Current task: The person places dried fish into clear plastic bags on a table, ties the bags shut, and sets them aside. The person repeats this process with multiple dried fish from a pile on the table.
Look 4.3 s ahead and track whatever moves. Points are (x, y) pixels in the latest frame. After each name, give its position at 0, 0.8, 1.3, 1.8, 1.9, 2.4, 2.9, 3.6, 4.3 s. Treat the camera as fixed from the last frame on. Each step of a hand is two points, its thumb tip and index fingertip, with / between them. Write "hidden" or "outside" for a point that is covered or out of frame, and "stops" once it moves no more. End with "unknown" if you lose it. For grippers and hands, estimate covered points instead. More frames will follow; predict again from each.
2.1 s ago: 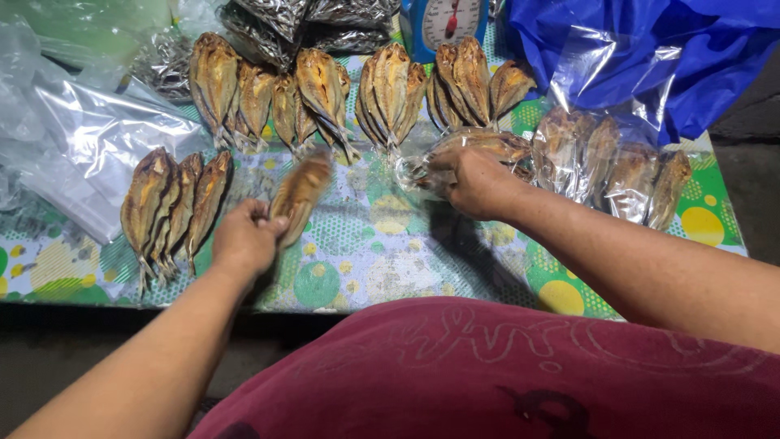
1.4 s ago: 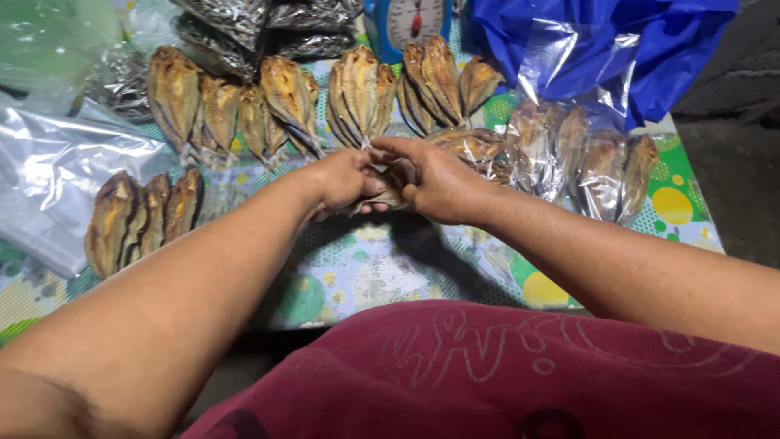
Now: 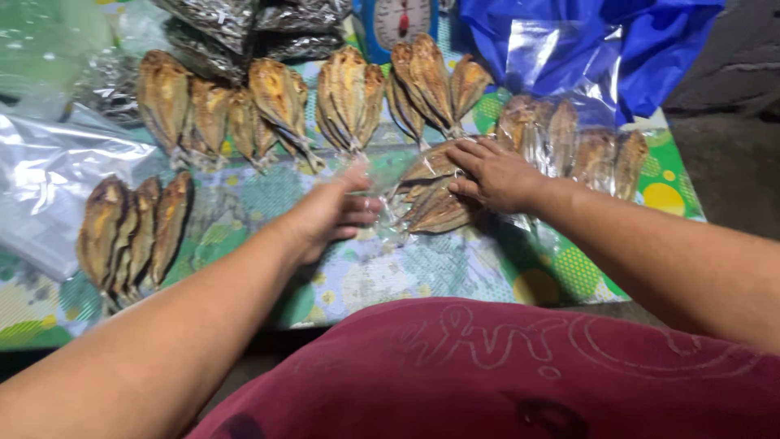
clear plastic bag of dried fish: (445, 193) (413, 236) (423, 215) (419, 140) (417, 122) (426, 120) (430, 136) (425, 144) (424, 140)
left hand: (364, 180)/(370, 187) (368, 189)/(369, 194) (380, 131)/(385, 124) (402, 37)/(398, 11) (384, 7)/outside (429, 45)/(419, 48) (413, 17)/(414, 18) (431, 62)/(431, 35) (429, 81)/(408, 36)
right hand: (449, 187)/(449, 147) (408, 202)/(418, 177) (421, 145)/(423, 141) (430, 44)/(431, 41) (433, 34)/(438, 29) (440, 39)/(445, 2) (412, 55)/(391, 62) (411, 75)/(399, 93) (404, 58)/(399, 80)

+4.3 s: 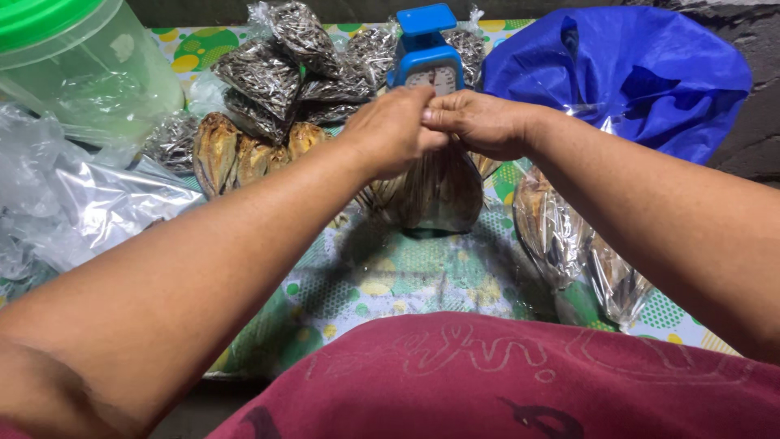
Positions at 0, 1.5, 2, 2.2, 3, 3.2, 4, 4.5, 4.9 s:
clear plastic bag of dried fish: (439, 185) (465, 180) (445, 206) (446, 205) (427, 197) (436, 196) (439, 205) (426, 207) (423, 202)
left hand: (444, 135)/(427, 97) (480, 213)/(497, 208) (474, 134)/(484, 152) (459, 148)/(473, 150) (445, 117)/(451, 112) (433, 118)/(439, 111) (470, 132)/(454, 138) (457, 151)/(445, 151) (451, 140)/(440, 134)
right hand: (423, 115)/(419, 132) (464, 143)/(458, 136) (461, 180)/(442, 166) (460, 176)/(450, 165) (456, 133)/(453, 121) (453, 133)/(446, 125) (471, 129)/(469, 129) (471, 141)/(460, 152) (456, 128)/(453, 134)

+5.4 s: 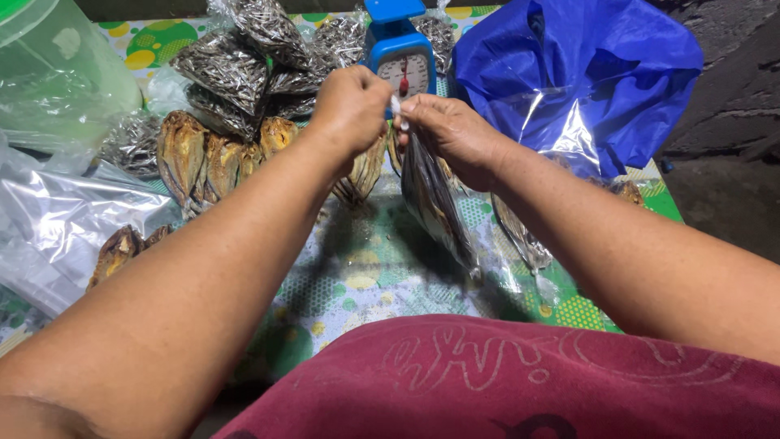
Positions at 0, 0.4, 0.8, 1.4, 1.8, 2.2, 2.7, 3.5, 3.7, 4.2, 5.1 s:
clear plastic bag of dried fish: (435, 201) (459, 223) (528, 173) (481, 166) (500, 175) (509, 169) (547, 172) (454, 210) stops
clear plastic bag: (555, 132) (555, 132) (555, 132) (555, 132) (555, 142) (609, 154) (604, 179) (414, 177) (390, 193) (354, 210) (338, 205)
left hand: (386, 86)/(389, 98) (415, 87)/(413, 106) (425, 123)/(423, 174) (445, 169)/(448, 175) (456, 185)/(456, 182) (463, 194)/(443, 185) (485, 186)/(477, 149) (395, 171)/(391, 180) (373, 175)/(374, 190) (339, 176)/(333, 162) (226, 176)/(237, 177)
right hand: (405, 104)/(401, 122) (426, 109)/(418, 125) (495, 83)/(485, 101) (540, 164)/(547, 149) (596, 169)/(596, 168) (659, 175)/(658, 177) (621, 137)/(616, 140) (455, 135)/(455, 137) (414, 136)/(427, 90) (374, 176)/(387, 185) (447, 167)/(445, 174)

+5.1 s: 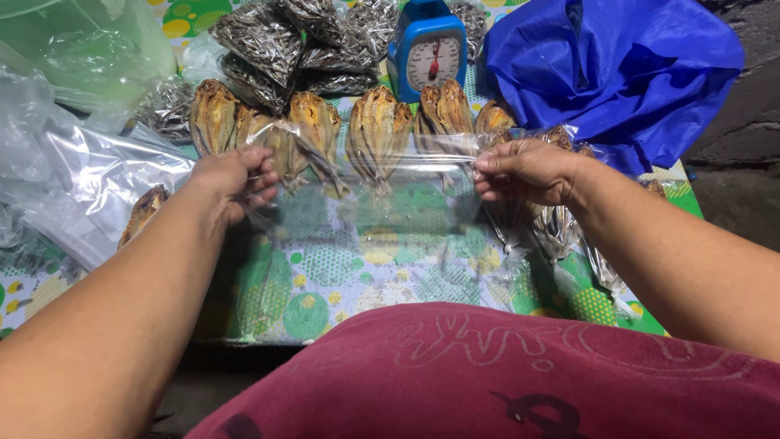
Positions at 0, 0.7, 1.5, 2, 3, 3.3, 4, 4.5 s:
clear plastic bag: (372, 189) (411, 221) (390, 183) (383, 123) (401, 154) (396, 203) (385, 170) (355, 162)
left hand: (260, 152)/(271, 154) (426, 178)/(413, 191) (360, 196)/(383, 149) (356, 164)/(351, 85) (343, 212)/(355, 132) (325, 236)/(345, 168) (356, 211)/(376, 128) (330, 203)/(348, 116)
right hand: (482, 160)/(479, 167) (412, 163)/(408, 179) (421, 170)/(385, 138) (450, 153)/(416, 195) (496, 124)/(418, 168) (463, 162)/(463, 168) (435, 159)/(412, 209) (454, 155)/(444, 174)

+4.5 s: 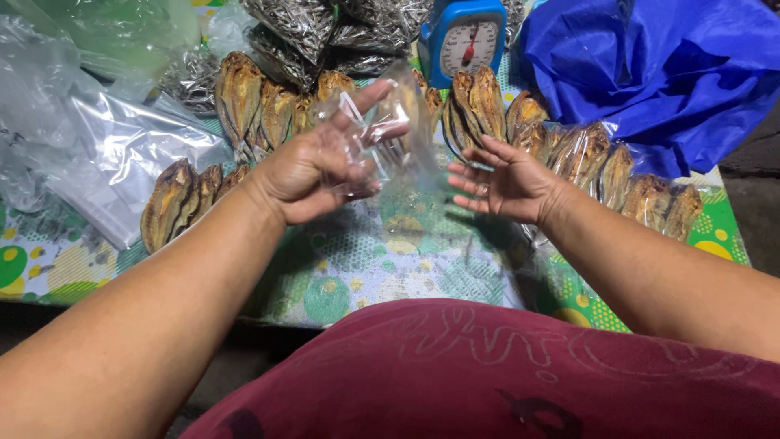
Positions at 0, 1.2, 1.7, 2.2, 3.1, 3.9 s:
clear plastic bag: (384, 134) (421, 180) (418, 170) (437, 183) (424, 183) (424, 182)
split dried fish: (168, 202) (168, 202) (161, 196) (169, 190) (235, 175) (293, 186)
small split dried fish: (193, 205) (193, 205) (188, 205) (184, 205) (226, 194) (284, 210)
left hand: (357, 175)/(380, 85) (306, 178)/(307, 166) (182, 221)/(138, 237) (179, 207)/(145, 209) (198, 180)/(195, 179) (280, 217)/(254, 190)
right hand: (484, 135)/(470, 154) (503, 132)/(535, 103) (363, 186)/(342, 153) (378, 194)/(385, 186) (407, 202)/(375, 178) (385, 197)/(378, 167)

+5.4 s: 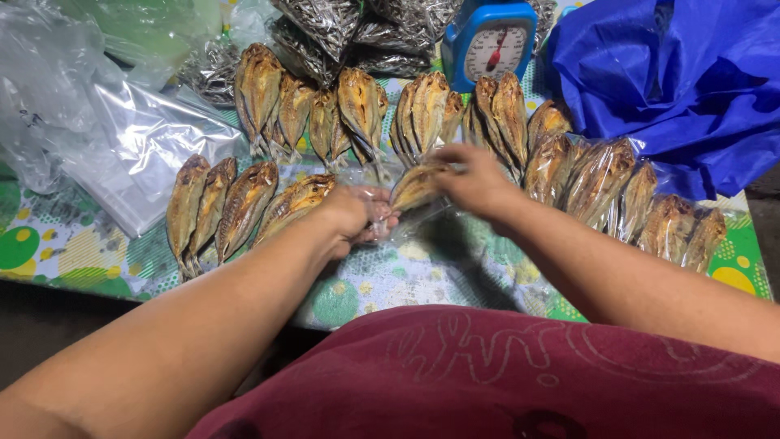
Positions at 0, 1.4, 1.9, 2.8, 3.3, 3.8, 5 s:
clear plastic bag: (427, 201) (425, 208) (403, 206) (430, 205) (432, 207) (441, 208) (459, 212)
split dried fish: (292, 205) (292, 205) (293, 205) (350, 213) (427, 200) (445, 212) hidden
small split dried fish: (417, 185) (429, 191) (423, 196) (458, 196) hidden hidden hidden
split dried fish: (186, 207) (186, 207) (186, 207) (186, 207) (186, 207) (186, 207) (229, 175)
left hand: (387, 206)/(392, 201) (385, 199)/(384, 192) (279, 239)/(253, 222) (342, 207)/(349, 203) (390, 212)/(388, 207) (369, 204)/(372, 192) (216, 194)/(214, 184)
right hand: (431, 179)/(430, 157) (438, 221)/(436, 199) (424, 198)/(436, 192) (353, 217)/(368, 219) (441, 207)/(449, 169) (440, 239)/(460, 182) (367, 229)/(367, 208)

